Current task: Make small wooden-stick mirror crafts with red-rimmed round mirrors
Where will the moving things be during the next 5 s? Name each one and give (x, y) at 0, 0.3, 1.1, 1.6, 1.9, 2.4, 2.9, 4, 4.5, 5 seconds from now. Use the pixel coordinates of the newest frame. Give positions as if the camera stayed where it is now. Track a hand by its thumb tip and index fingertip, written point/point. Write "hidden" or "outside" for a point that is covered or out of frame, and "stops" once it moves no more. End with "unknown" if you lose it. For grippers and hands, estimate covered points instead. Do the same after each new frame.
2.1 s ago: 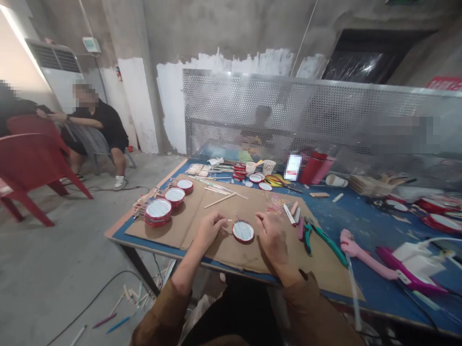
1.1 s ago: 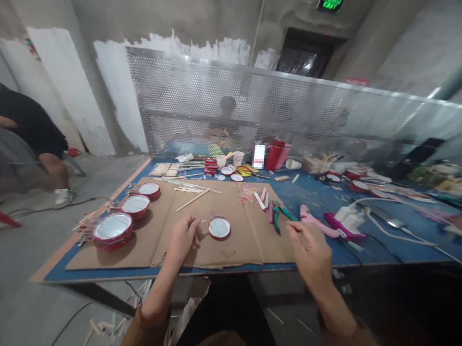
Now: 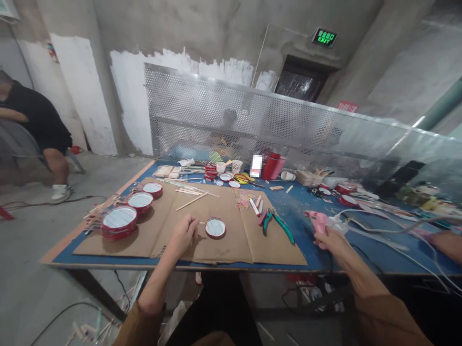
pink hot glue gun: (318, 223) (290, 228) (228, 244) (223, 245) (222, 245) (223, 245) (223, 245) (308, 228) (296, 228) (298, 229)
right hand: (312, 231)/(311, 230) (278, 234)/(278, 232) (213, 251)/(217, 252) (211, 253)/(215, 251) (208, 252)/(210, 251) (209, 252)/(212, 248) (209, 252)/(211, 247) (305, 236)/(311, 234) (307, 233)/(298, 225) (218, 230)/(219, 219)

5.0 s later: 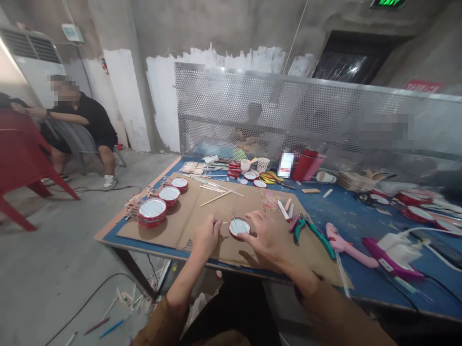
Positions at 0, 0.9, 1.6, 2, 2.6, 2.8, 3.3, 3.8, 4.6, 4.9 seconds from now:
red-rimmed round mirror: (240, 227) (239, 229) (239, 228) (239, 228) (239, 229) (238, 231) (238, 232) (237, 234) stops
left hand: (218, 221)/(217, 230) (218, 216)/(218, 221) (222, 214)/(219, 216) (222, 214)/(220, 219) stops
right hand: (243, 231)/(244, 220) (239, 221)/(241, 218) (238, 239)/(238, 220) (236, 238)/(237, 220) (236, 239)/(238, 221) (235, 242)/(236, 224) (236, 243)/(236, 224) (236, 245)/(235, 226) stops

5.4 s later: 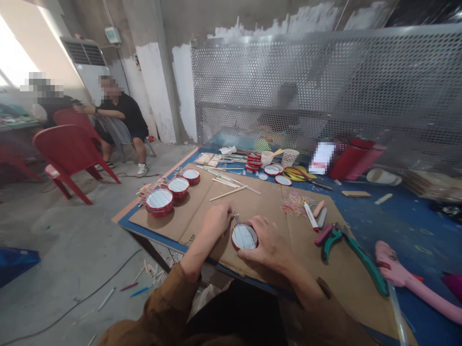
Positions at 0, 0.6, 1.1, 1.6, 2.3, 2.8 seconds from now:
red-rimmed round mirror: (245, 237) (244, 237) (244, 236) (244, 236) (246, 231) (224, 178)
short wooden stick: (235, 214) (235, 215) (235, 216) (234, 215) (237, 210) (210, 179)
left hand: (232, 214)/(233, 218) (223, 206)/(222, 210) (222, 204)/(220, 208) (214, 200)/(215, 203) (218, 209)/(220, 209) (221, 215)/(223, 214)
right hand: (241, 250)/(244, 229) (241, 250)/(243, 228) (241, 251)/(243, 227) (242, 252)/(243, 225) (243, 242)/(247, 222) (217, 185)/(223, 172)

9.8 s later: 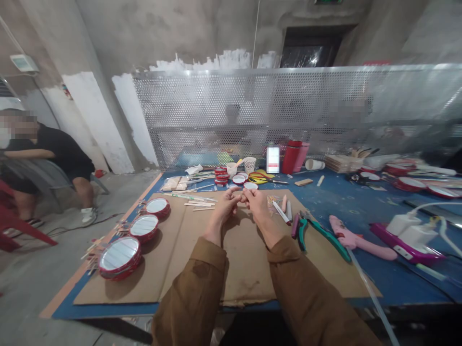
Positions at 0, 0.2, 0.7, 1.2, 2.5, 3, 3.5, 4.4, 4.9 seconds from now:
left hand: (243, 195)/(240, 188) (242, 194)/(240, 188) (242, 194)/(239, 188) (240, 195)/(237, 189) (219, 189)/(223, 192) (224, 194)/(227, 205) (214, 186)/(217, 196) (243, 206)/(242, 202) (245, 205)/(245, 208)

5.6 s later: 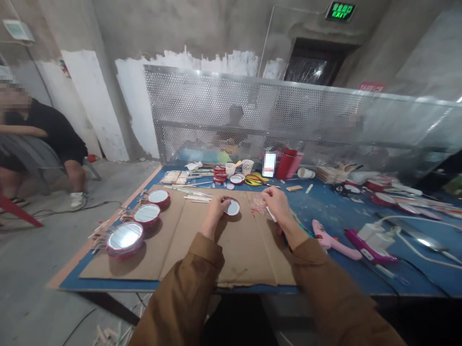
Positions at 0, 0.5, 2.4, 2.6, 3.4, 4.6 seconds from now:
red-rimmed round mirror: (232, 208) (239, 218) (242, 209) (238, 205) (235, 204) (237, 200)
thin rubber band: (263, 196) (250, 213) hidden (245, 203) (237, 210) (236, 207)
left hand: (229, 202)/(231, 201) (239, 210)/(238, 209) (241, 200)/(241, 203) (235, 197)/(235, 199) (230, 200)/(232, 199) (230, 196)/(229, 201)
right hand: (264, 193)/(262, 196) (252, 210)/(252, 216) unknown

